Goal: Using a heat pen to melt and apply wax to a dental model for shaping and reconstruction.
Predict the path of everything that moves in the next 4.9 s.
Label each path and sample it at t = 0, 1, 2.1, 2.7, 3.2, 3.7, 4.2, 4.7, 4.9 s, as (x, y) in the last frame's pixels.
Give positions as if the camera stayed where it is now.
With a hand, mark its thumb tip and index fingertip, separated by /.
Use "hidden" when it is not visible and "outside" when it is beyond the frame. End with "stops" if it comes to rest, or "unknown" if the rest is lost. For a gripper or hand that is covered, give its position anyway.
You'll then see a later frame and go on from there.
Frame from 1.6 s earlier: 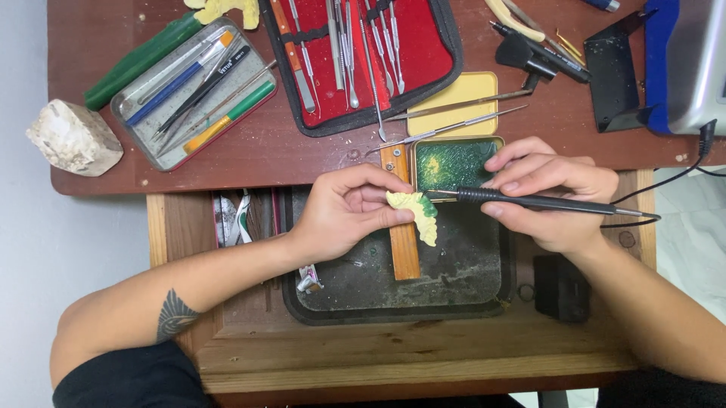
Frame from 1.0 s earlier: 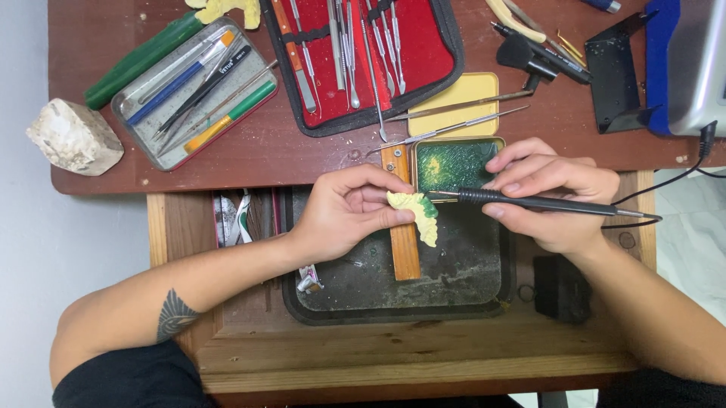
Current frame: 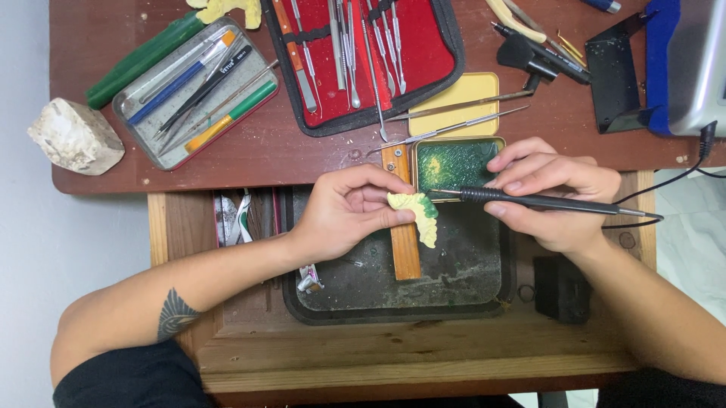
black corded heat pen: (540, 202) (569, 181) (561, 186) stops
right hand: (487, 209)/(511, 192) (506, 165)/(524, 157) (503, 164)/(517, 161) stops

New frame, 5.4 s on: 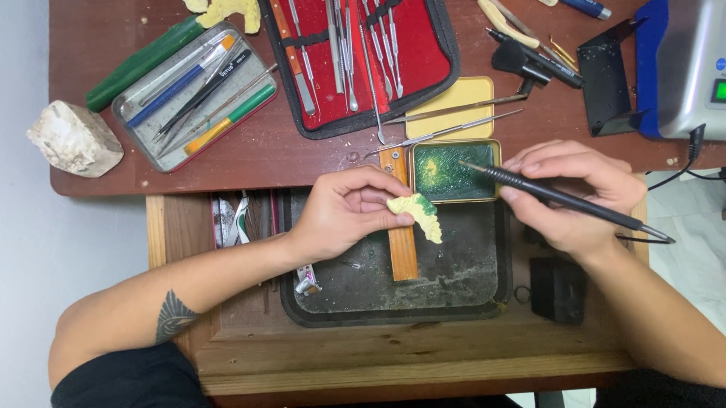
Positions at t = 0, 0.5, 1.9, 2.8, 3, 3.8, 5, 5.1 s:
black corded heat pen: (559, 198) (534, 213) stops
right hand: (500, 184)/(524, 172) (476, 224)/(497, 203) (470, 221)/(493, 208) (472, 221)/(494, 207) (471, 221)/(493, 208) (470, 220)/(494, 205) stops

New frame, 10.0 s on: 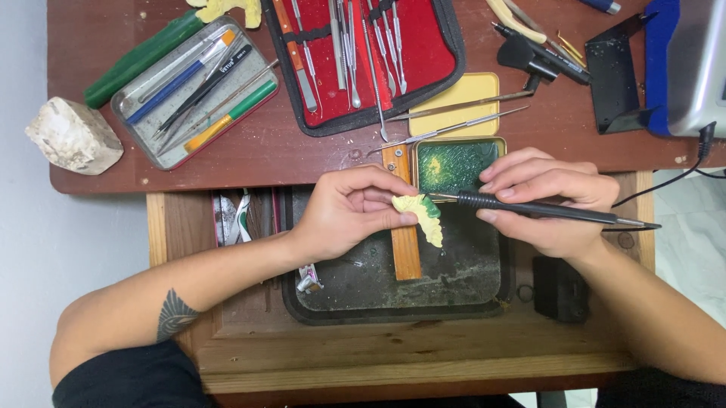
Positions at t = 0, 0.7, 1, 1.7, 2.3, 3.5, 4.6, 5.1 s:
black corded heat pen: (539, 210) (539, 209) (539, 212) (536, 213) (537, 212) (556, 184) stops
right hand: (479, 218)/(504, 201) (479, 217)/(503, 200) (479, 219)/(503, 201) (476, 220)/(499, 203) (476, 219)/(500, 202) (500, 165)/(516, 159) stops

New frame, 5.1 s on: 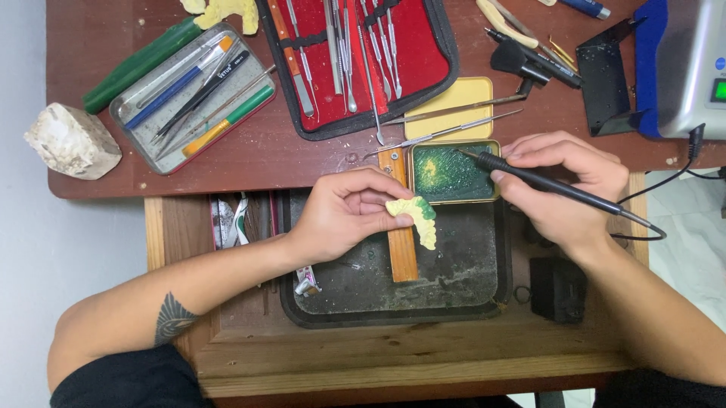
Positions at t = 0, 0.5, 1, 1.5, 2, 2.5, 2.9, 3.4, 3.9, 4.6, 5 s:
black corded heat pen: (548, 185) (548, 184) (548, 184) (548, 183) (548, 181) (548, 182) (554, 185) (538, 209) (533, 207) stops
right hand: (492, 166)/(509, 162) (492, 167)/(510, 163) (492, 166)/(509, 161) (493, 166)/(510, 161) (493, 164)/(512, 160) (492, 166)/(511, 160) (498, 165)/(517, 161) (481, 219)/(505, 199) stops

